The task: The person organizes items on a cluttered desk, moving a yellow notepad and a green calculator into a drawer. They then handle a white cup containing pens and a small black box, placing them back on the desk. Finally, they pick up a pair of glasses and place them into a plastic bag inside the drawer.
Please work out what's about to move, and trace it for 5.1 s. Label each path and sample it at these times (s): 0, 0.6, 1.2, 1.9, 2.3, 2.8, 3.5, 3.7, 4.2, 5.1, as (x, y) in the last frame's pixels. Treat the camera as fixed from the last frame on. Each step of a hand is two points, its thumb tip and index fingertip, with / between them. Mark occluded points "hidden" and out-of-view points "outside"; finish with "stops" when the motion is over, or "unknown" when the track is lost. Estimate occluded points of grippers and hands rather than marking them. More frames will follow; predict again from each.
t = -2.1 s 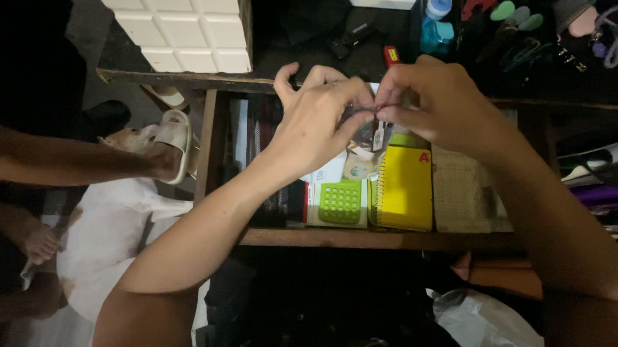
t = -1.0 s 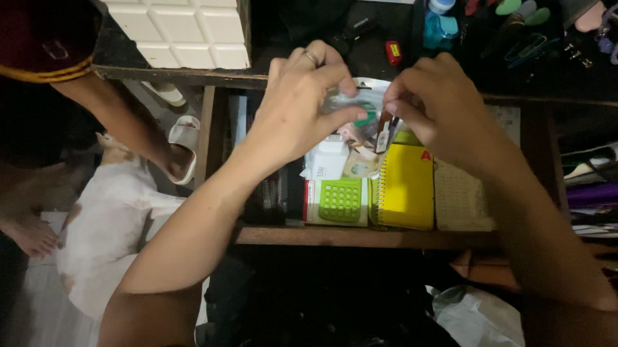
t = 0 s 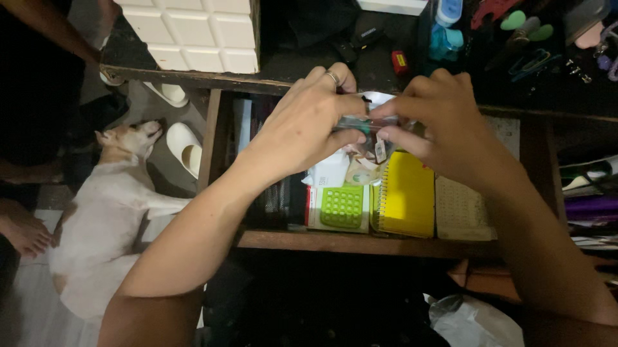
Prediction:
clear zip bag of small items: (357, 150) (356, 149) (345, 149) (355, 151) (359, 148) (357, 150) (362, 151) (369, 148) (390, 150) (378, 156)
left hand: (360, 142)/(363, 117) (351, 156)/(356, 121) (349, 145)/(363, 93) (367, 141)/(358, 129) (371, 131)/(369, 116) (373, 138)/(378, 109) (376, 136)/(376, 124) (372, 139)/(373, 112) (391, 145)/(388, 129) (390, 146)/(375, 137)
right hand: (381, 139)/(376, 122) (377, 140)/(386, 126) (368, 149)/(359, 128) (384, 131)/(382, 117) (396, 122)/(390, 100) (398, 142)/(377, 108) (406, 134)/(422, 92) (399, 137)/(406, 114) (408, 131)/(406, 128) (402, 137)/(406, 132)

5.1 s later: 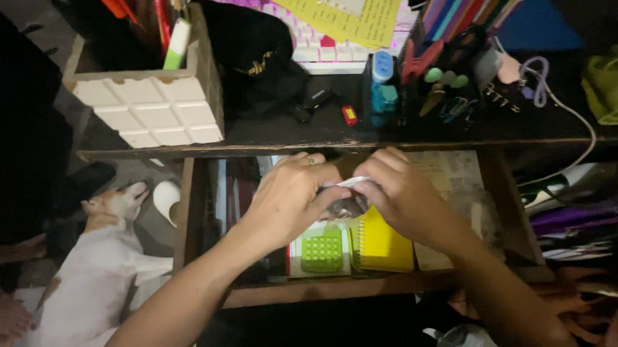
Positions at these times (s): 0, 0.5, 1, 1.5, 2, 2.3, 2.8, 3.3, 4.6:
clear zip bag of small items: (342, 204) (341, 201) (329, 198) (322, 196) (328, 196) (325, 196) (320, 195) (323, 192) (348, 200)
left hand: (348, 195)/(335, 189) (333, 191)/(320, 186) (320, 199)/(322, 146) (314, 209)/(328, 160) (311, 214)/(325, 183) (316, 211)/(326, 190) (314, 208)/(326, 183) (327, 209)/(338, 178) (342, 200)/(340, 176)
right hand: (360, 185)/(363, 181) (358, 187)/(362, 181) (354, 185)/(355, 171) (348, 190)/(350, 173) (352, 192)/(350, 178) (342, 196)/(336, 181) (337, 201)/(325, 186) (342, 195)/(330, 179) (372, 186)/(369, 157)

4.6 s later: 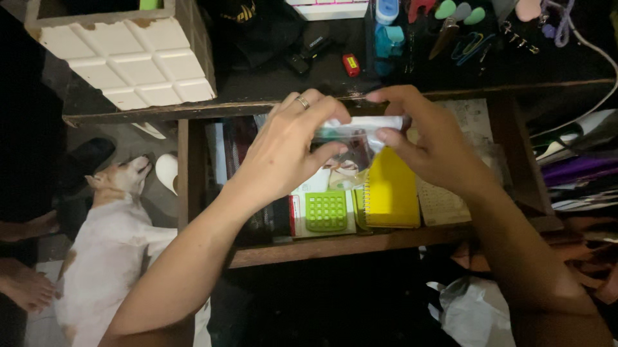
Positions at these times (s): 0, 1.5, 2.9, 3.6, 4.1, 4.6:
clear zip bag of small items: (351, 152) (342, 162) (343, 164) (337, 160) (323, 152) (322, 167)
small brown item with white tag: hidden hidden (368, 159) (364, 154) (346, 145) (346, 160)
left hand: (345, 151)/(342, 124) (336, 149)/(334, 140) (329, 146)/(326, 135) (320, 149)/(307, 141) (307, 141)/(292, 146) (291, 144)/(291, 149)
right hand: (378, 135)/(374, 103) (358, 145)/(363, 135) (369, 145)/(373, 140) (375, 138)/(380, 134) (359, 124)/(365, 126) (354, 131)/(358, 132)

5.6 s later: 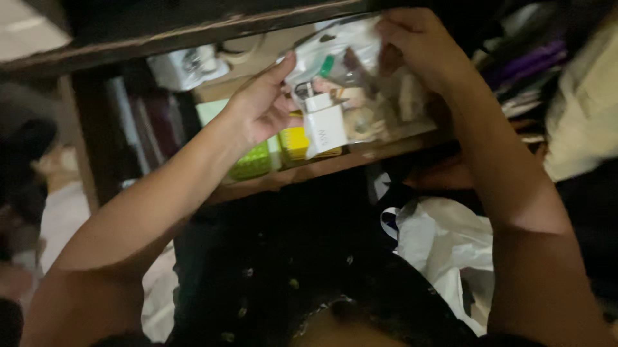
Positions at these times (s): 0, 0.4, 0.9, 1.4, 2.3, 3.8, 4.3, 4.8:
clear zip bag of small items: (342, 89) (379, 87) (367, 89) (340, 106) (334, 103) (277, 119) (257, 127) (255, 138)
yellow spiral notepad with green case: (299, 141) (299, 141) (299, 141) (299, 141) (286, 122) (132, 136) (102, 135) (94, 138)
small brown item with white tag: (359, 71) (369, 84) hidden hidden hidden hidden hidden hidden
left hand: (289, 54)/(308, 67) (313, 69)/(325, 71) (330, 78)/(308, 50) (289, 125)/(269, 67) (285, 119)/(276, 74) (136, 125)/(134, 85) (112, 123)/(118, 97) (106, 123)/(119, 96)
right hand: (380, 26)/(372, 36) (420, 110)/(413, 70) (360, 121)/(348, 59) (344, 109)/(337, 48) (358, 71)/(357, 51) (285, 68)/(297, 79) (276, 81)/(276, 64) (252, 133)/(246, 77)

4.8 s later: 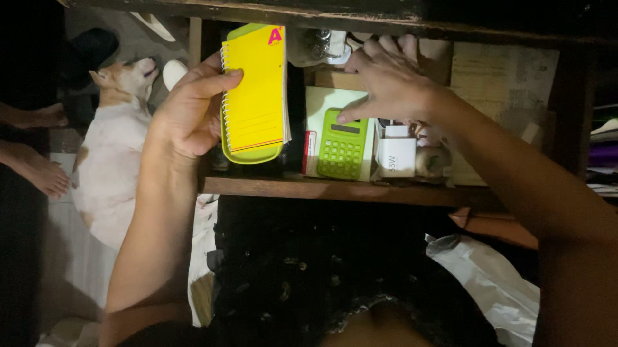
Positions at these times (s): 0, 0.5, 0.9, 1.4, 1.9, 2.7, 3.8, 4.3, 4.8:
yellow spiral notepad with green case: (255, 92) (257, 92) (262, 90) (265, 91) (342, 99) hidden hidden hidden (478, 79)
green calculator with paper pads: (343, 144) (342, 145) (343, 145) (355, 133) (402, 132) (472, 122) (513, 148) (522, 136) (522, 136)
small clear plastic box: (526, 137) (526, 137) (526, 137) (526, 137) (526, 137) (542, 142) outside (428, 117) (312, 129)
left hand: (236, 73)/(250, 50) (240, 74)/(255, 54) (242, 73)/(253, 49) (248, 79)/(255, 50) (346, 73)/(335, 65) (474, 78)/(432, 89) (515, 118)/(479, 89) (331, 79)/(348, 68) (270, 98)/(274, 70)
right hand: (345, 126)/(356, 69) (338, 128)/(348, 72) (344, 125)/(342, 67) (358, 122)/(383, 63) (408, 113)/(428, 40) (518, 140)/(514, 104) outside (456, 94)/(455, 72) (304, 100)/(303, 87)

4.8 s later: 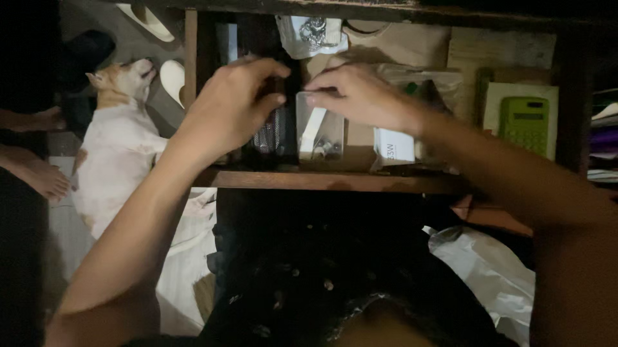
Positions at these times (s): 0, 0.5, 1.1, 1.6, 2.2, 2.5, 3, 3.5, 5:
clear zip bag of small items: (415, 118) (408, 126) (347, 112) (335, 125) stops
small clear plastic box: (321, 130) (328, 137) (287, 103) (340, 91) (392, 127) (404, 139) (407, 154) stops
left hand: (279, 101)/(283, 73) (320, 117)/(316, 104) (261, 85)/(269, 72) (314, 68)/(318, 58) (287, 164)/(285, 58) (305, 140)/(294, 56) (367, 58)/(340, 21) (341, 62)/(338, 31) outside
right hand: (311, 102)/(309, 89) (402, 91)/(412, 81) (345, 62)/(345, 69) (379, 57)/(359, 50) (406, 130)/(408, 99) (407, 138)/(409, 100) (379, 67)/(372, 35) (394, 77)/(386, 34) outside

